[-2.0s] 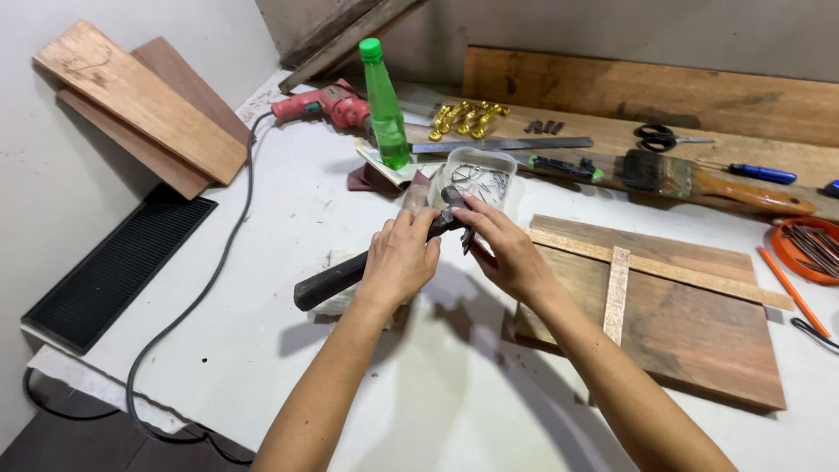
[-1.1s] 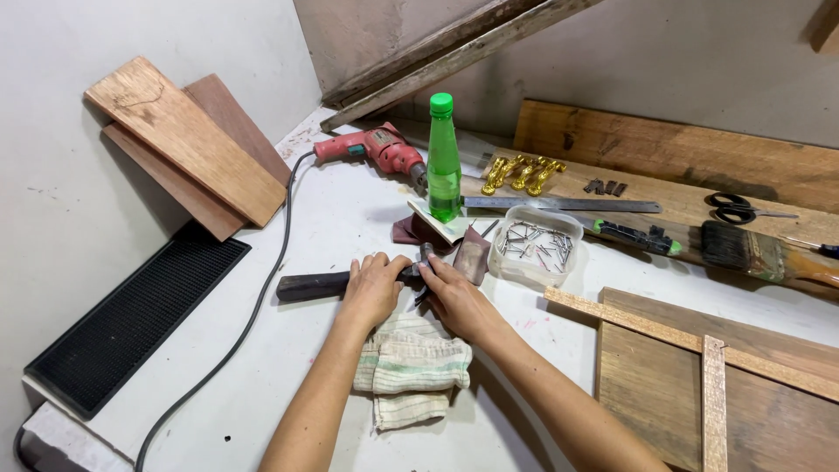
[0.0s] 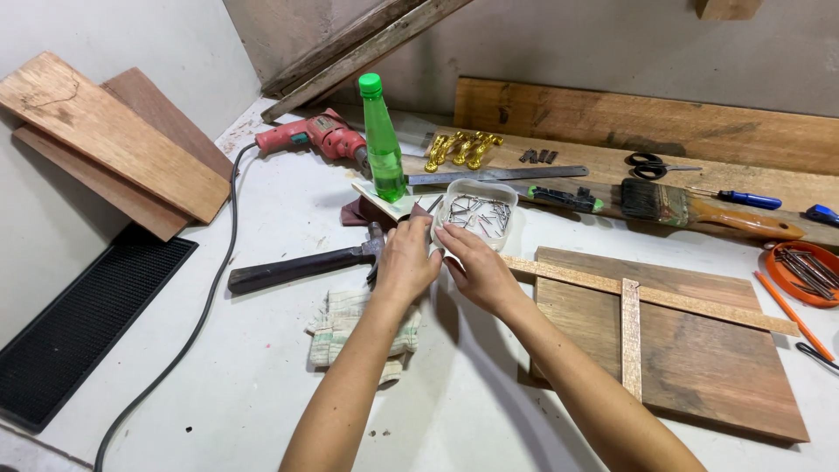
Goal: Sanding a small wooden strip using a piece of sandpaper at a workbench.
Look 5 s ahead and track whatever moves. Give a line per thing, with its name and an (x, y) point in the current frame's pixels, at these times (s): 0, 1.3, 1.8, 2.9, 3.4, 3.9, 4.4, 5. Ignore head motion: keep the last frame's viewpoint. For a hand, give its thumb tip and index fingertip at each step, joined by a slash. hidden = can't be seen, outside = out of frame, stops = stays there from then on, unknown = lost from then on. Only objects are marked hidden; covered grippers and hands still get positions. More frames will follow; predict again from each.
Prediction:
maroon sandpaper piece with printed back: (427, 232) (584, 323) (617, 384) (694, 464) outside hidden hidden hidden
left hand: (438, 252)/(427, 220) (588, 355)/(593, 311) (602, 420)/(607, 409) (686, 464)/(687, 423) outside outside outside outside
right hand: (449, 264)/(437, 229) (613, 342)/(608, 317) (633, 419)/(626, 390) (694, 468)/(686, 408) outside outside outside outside

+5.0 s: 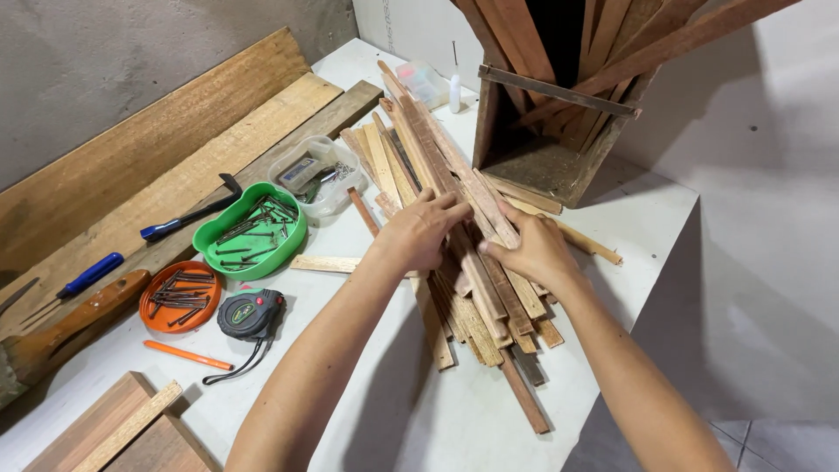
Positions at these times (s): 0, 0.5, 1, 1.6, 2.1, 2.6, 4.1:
small pale wooden strip: hidden hidden hidden hidden (404, 184) (430, 184) (449, 195)
bunch of thin wooden slats: (459, 249) (459, 256) (460, 251) (462, 259) (449, 263) stops
left hand: (426, 248)/(464, 210) (422, 260)/(472, 221) (421, 251)/(436, 239) (430, 197)/(451, 178) (426, 233)/(424, 208) (420, 217)/(420, 194) (432, 238)/(446, 196)
right hand: (482, 249)/(503, 201) (478, 261)/(492, 212) (510, 236)/(492, 227) (500, 241)/(491, 223) (455, 249)/(461, 217) (470, 238)/(465, 204) (484, 218)/(487, 210)

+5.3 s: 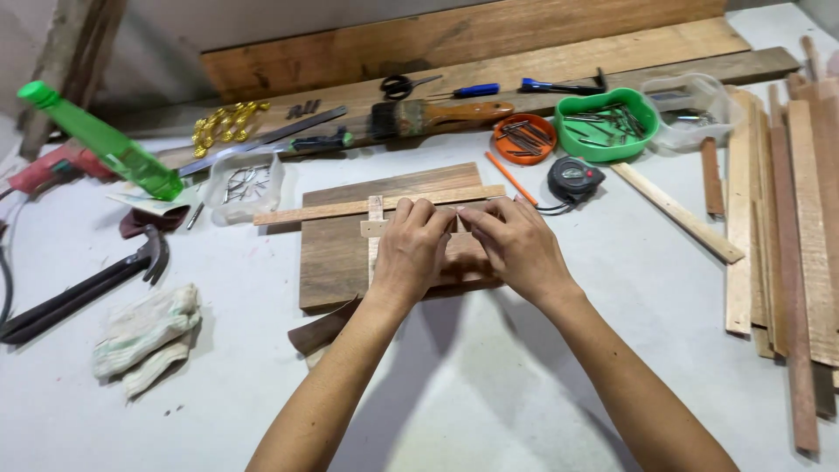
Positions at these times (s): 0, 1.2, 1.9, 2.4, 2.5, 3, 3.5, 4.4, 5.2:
maroon sandpaper piece with printed back: (328, 332) (328, 332) (328, 332) (328, 332) (328, 332) (328, 332) (328, 332) (202, 317) (200, 288)
folded white rag: (147, 337) (147, 337) (141, 315) (42, 267) (52, 262) (42, 274) stops
small pale wooden strip: (452, 226) (218, 330) (198, 339) stops
left hand: (444, 232)/(449, 214) (192, 340)/(189, 328) (119, 350)/(131, 311) (35, 290)/(39, 263) (39, 286)/(45, 260) (56, 277)/(52, 243) (260, 345)/(243, 303) (185, 339)/(169, 316) (175, 312)/(177, 300)
right hand: (474, 233)/(463, 214) (218, 322)/(210, 319) (166, 320)/(135, 304) (78, 278)/(36, 258) (93, 276)/(48, 255) (105, 284)/(65, 262) (277, 336)/(254, 302) (191, 327)/(181, 322) (195, 299)/(156, 262)

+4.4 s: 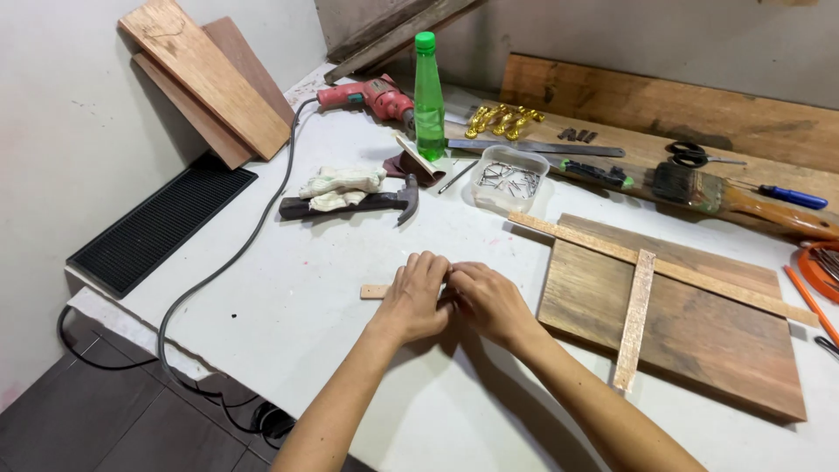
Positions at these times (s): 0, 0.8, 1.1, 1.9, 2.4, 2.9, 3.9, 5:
maroon sandpaper piece with printed back: (447, 286) (445, 259) (442, 262) (389, 265) (393, 266) (394, 266) (413, 257) (412, 260)
small pale wooden strip: (379, 292) (379, 292) (386, 276) (413, 269) (418, 270) (420, 272) hidden hidden
left hand: (444, 301)/(445, 275) (430, 270)/(434, 260) (428, 272)/(435, 267) (380, 281)/(382, 274) (388, 281)/(385, 270) (389, 285)/(388, 275) (389, 254)/(382, 251) (401, 261)/(394, 241)
right hand: (457, 295)/(456, 287) (455, 269)/(448, 223) (458, 266)/(451, 231) (456, 266)/(448, 253) (456, 267)/(449, 255) (456, 270)/(449, 260) (428, 261)/(435, 223) (423, 253)/(436, 215)

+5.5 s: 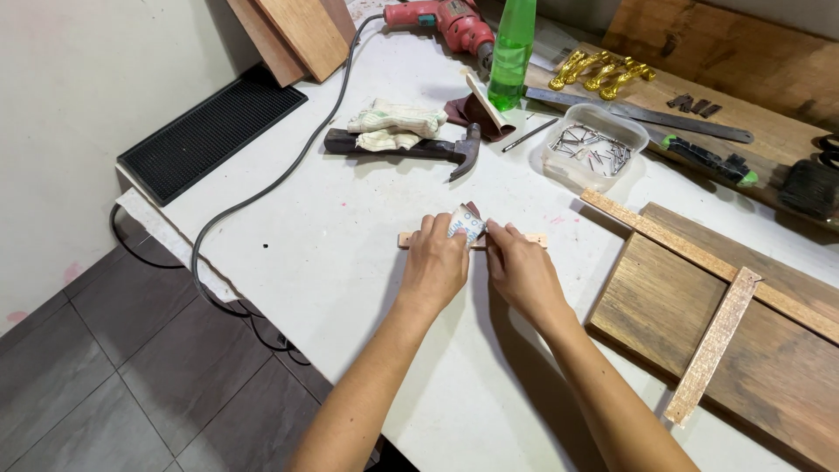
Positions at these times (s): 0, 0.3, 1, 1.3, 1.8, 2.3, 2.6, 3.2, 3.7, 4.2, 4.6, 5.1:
maroon sandpaper piece with printed back: (464, 224) (433, 221) (440, 224) (437, 225) (482, 224) (479, 232) (445, 229) (433, 233) (455, 233) (472, 230) (486, 233) (445, 229)
small pale wooden strip: (477, 241) (476, 241) (478, 244) (478, 243) (436, 239) (489, 243) (481, 241) (476, 241) (484, 240) (490, 238) (497, 242) (479, 241)
left hand: (463, 246)/(460, 239) (432, 242)/(426, 236) (437, 250)/(436, 240) (440, 250)/(435, 238) (487, 250)/(479, 233) (465, 253)/(470, 239) (425, 253)/(433, 237) (418, 255)/(424, 242) (438, 253)/(444, 242) (455, 248)/(460, 237) (465, 249)/(473, 243) (425, 247)/(429, 236)
right hand: (493, 249)/(489, 221) (507, 262)/(497, 234) (516, 260)/(506, 235) (518, 259)/(501, 235) (511, 258)/(503, 233) (520, 257)/(501, 236) (527, 255)/(502, 235) (523, 249)/(508, 233) (526, 250)/(510, 232) (521, 248)/(502, 228) stops

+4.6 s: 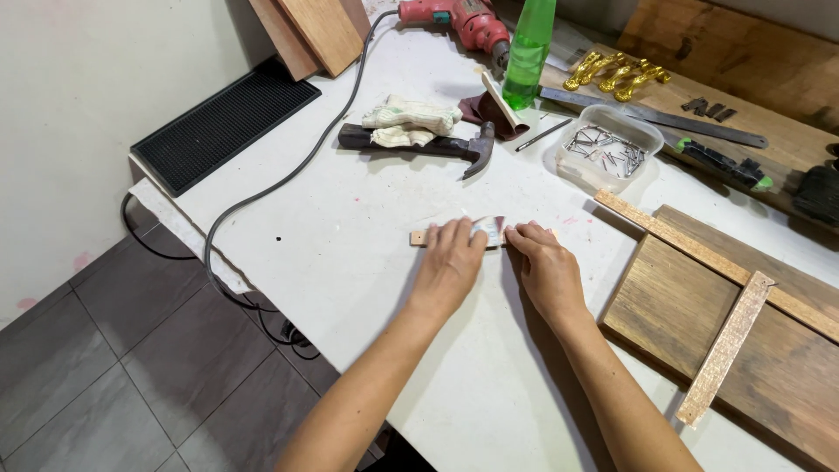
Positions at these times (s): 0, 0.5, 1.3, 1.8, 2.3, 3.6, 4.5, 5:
maroon sandpaper piece with printed back: (488, 231) (447, 227) (480, 234) (500, 233) (528, 233) (554, 235) (500, 235) (498, 236)
small pale wooden strip: (498, 240) (480, 239) (513, 237) (465, 237) (482, 237) (492, 238) (535, 241) (538, 241)
left hand: (466, 247)/(475, 241) (427, 244)/(431, 233) (432, 239)/(433, 234) (431, 245)/(437, 244) (430, 249)/(435, 244) (440, 248)/(445, 239) (443, 236)/(448, 242) (443, 235)/(450, 240)
right hand: (520, 246)/(506, 227) (520, 250)/(510, 227) (449, 262)/(448, 226) (473, 256)/(476, 224) (498, 248)/(505, 221) (545, 249)/(538, 217) (482, 257)/(477, 224) (482, 258)/(476, 225)

